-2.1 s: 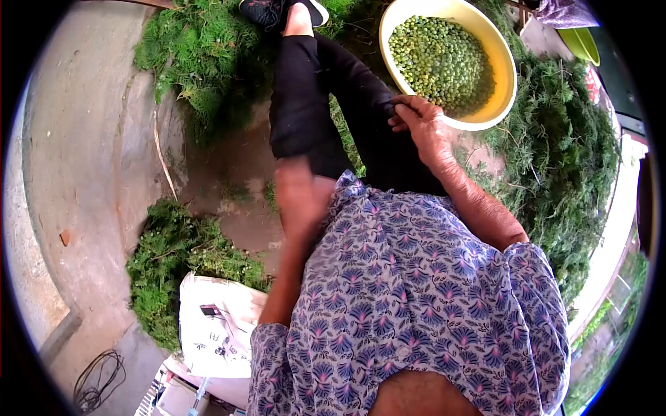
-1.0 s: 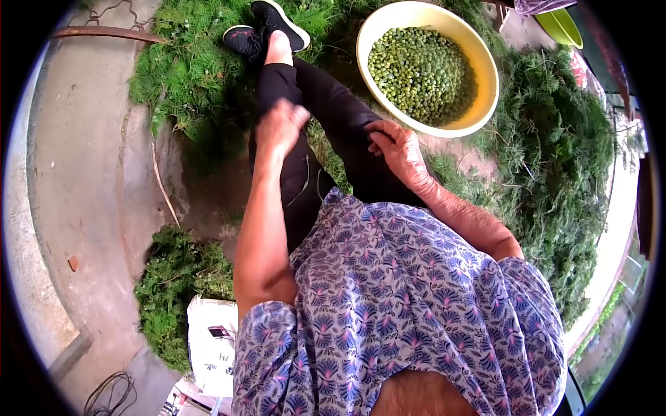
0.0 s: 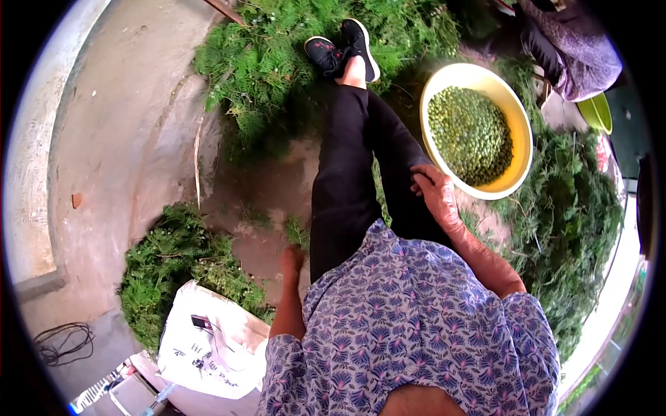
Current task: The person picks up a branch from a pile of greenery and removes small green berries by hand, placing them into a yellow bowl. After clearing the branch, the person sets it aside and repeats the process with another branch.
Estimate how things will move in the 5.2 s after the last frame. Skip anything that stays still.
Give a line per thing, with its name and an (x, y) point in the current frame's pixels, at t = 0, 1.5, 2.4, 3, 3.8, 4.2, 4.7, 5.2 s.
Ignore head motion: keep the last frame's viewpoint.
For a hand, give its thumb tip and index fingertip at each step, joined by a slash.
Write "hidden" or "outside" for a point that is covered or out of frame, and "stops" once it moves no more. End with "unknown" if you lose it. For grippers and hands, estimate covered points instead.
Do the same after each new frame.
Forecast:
cypress branch with a curved bare stem: hidden hidden hidden hidden (266, 142) (266, 142) (266, 142) (287, 140)
left hand: (301, 249)/(299, 246) (331, 264)/(331, 262) (334, 296)/(335, 292) (333, 298)/(334, 294) (261, 185)/(261, 166) (241, 212)/(239, 190) (233, 217)/(239, 197) (233, 202)/(234, 186)
right hand: (417, 177)/(413, 170) (400, 183)/(397, 175) (354, 247)/(348, 242) (351, 274)/(338, 268) (300, 149)/(295, 144) (259, 144)/(244, 142) (257, 134)/(240, 130) (297, 138)/(297, 138)

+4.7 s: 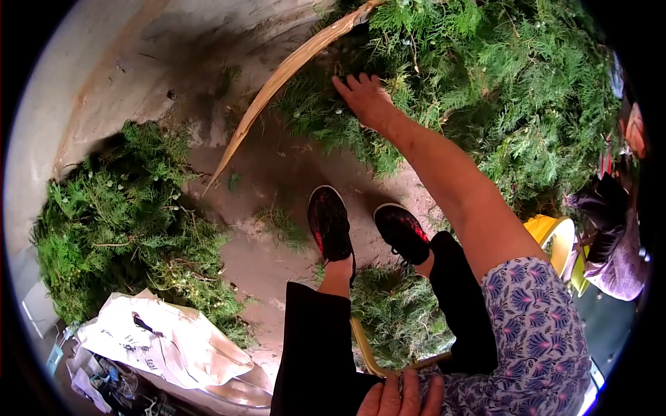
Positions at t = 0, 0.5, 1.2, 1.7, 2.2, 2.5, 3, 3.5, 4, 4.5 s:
cypress branch with a curved bare stem: (333, 106) (376, 133) (448, 197) (424, 182) (418, 163) (444, 172) (525, 140) (602, 206) stops
large leafy cypress branch: hidden hidden hidden (389, 212) (389, 212) (389, 212) (389, 212) (389, 212) (431, 198) (479, 140)
left hand: outside/(432, 379) (438, 406)/(449, 377) (443, 403)/(454, 380) (438, 413)/(455, 388) (451, 405)/(472, 379) (454, 403)/(476, 377) (446, 406)/(467, 380) (448, 397)/(453, 374) (460, 396)/(479, 372) (458, 401)/(480, 373)
right hand: (361, 109)/(340, 81) (416, 165)/(415, 164) (482, 252)/(479, 247) (440, 258)/(436, 229) (430, 207)/(453, 156) (471, 208)/(486, 173) (537, 186)/(564, 167) (439, 167)/(434, 133) (461, 163)/(462, 155) (503, 137)/(501, 126)

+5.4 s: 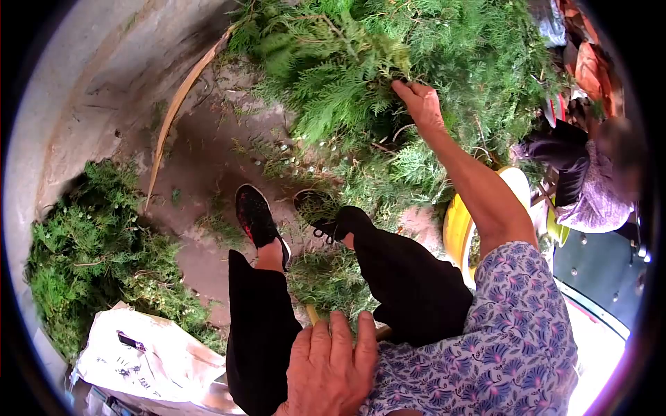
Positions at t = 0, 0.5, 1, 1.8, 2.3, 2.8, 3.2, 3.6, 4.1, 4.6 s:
large leafy cypress branch: (343, 78) (427, 36) (505, 51) (447, 63) (431, 75) stops
left hand: (363, 354)/(369, 320) (355, 339)/(360, 311) (353, 332)/(354, 309) (342, 340)/(344, 315) (317, 362)/(316, 332) (331, 356)/(326, 327) (319, 356)/(316, 330) (316, 352)/(315, 324) (313, 353)/(312, 325) (254, 349)/(234, 315)
right hand: (393, 84)/(399, 96) (485, 21)/(479, 39) unknown

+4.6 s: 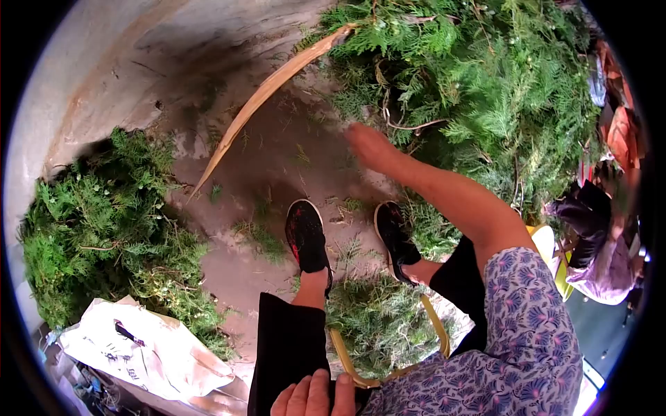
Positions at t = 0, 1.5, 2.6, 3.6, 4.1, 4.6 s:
dark green cypress branch: hidden hidden (337, 98) (337, 98) (336, 96) (406, 137)
left hand: (352, 403)/(343, 374) outside/(357, 387) (367, 409)/(377, 379) (386, 409)/(392, 374) (384, 412)/(388, 379) outside/(399, 390)
right hand: (354, 149)/(349, 140) (383, 191)/(379, 189) (375, 150)/(370, 137) (352, 123)/(351, 108) (368, 127)/(368, 111) (428, 152)/(420, 148)

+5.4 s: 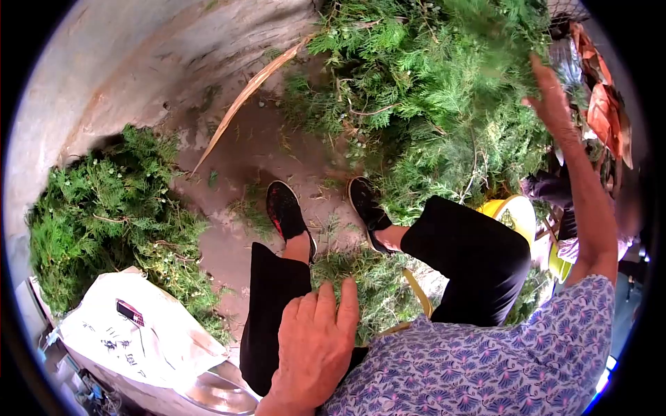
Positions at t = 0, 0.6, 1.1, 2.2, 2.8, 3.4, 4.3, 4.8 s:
clump of loose cypress sprigs: (307, 106) (289, 96) (336, 144) (366, 156) (355, 166) hidden hidden hidden
short cypress sprig with green berries: hidden hidden hidden hidden hidden hidden (349, 109) (427, 143)
left hand: (349, 318)/(348, 283) (304, 302)/(302, 270) (311, 313)/(311, 276) (326, 320)/(327, 288) (332, 314)/(334, 277) (346, 310)/(346, 277) (346, 314)/(347, 276) (378, 295)/(373, 279)
right hand: (526, 90)/(531, 55) (264, 127)/(256, 114) (362, 168)/(354, 155) (369, 178)/(363, 164) (330, 132)/(329, 114) (403, 204)/(400, 201) (357, 131)/(356, 128) (462, 146)/(455, 139)

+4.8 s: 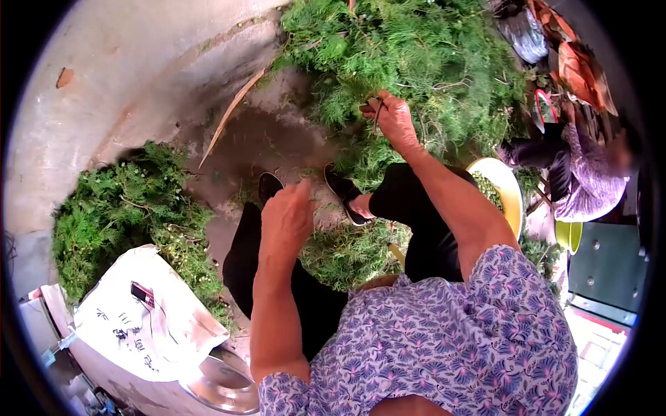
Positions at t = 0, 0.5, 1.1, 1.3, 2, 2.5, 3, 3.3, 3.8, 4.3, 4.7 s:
short cypress sprig with green berries: (343, 104) (377, 217) (389, 267) (402, 256) (373, 243) (374, 248) (387, 240) (391, 241) (388, 241) (394, 250) (392, 249)
left hand: (314, 204)/(306, 189) (362, 223)/(373, 198) (397, 286)/(380, 272) (414, 290)/(394, 268) (378, 276)/(376, 270) (378, 269)/(382, 264) (393, 266)/(393, 262) (398, 269)/(398, 268) (389, 268)/(388, 270) (396, 276)/(395, 276) (392, 281)/(393, 269)
right hand: (371, 100)/(364, 97) (396, 264)/(383, 266) (398, 296)/(393, 271) (402, 286)/(393, 278) (386, 274)/(381, 269) (411, 230)/(401, 222) (399, 260)/(399, 246) (405, 252)/(396, 251) (430, 236)/(425, 229) (406, 248)/(401, 239) (417, 228)/(411, 228)

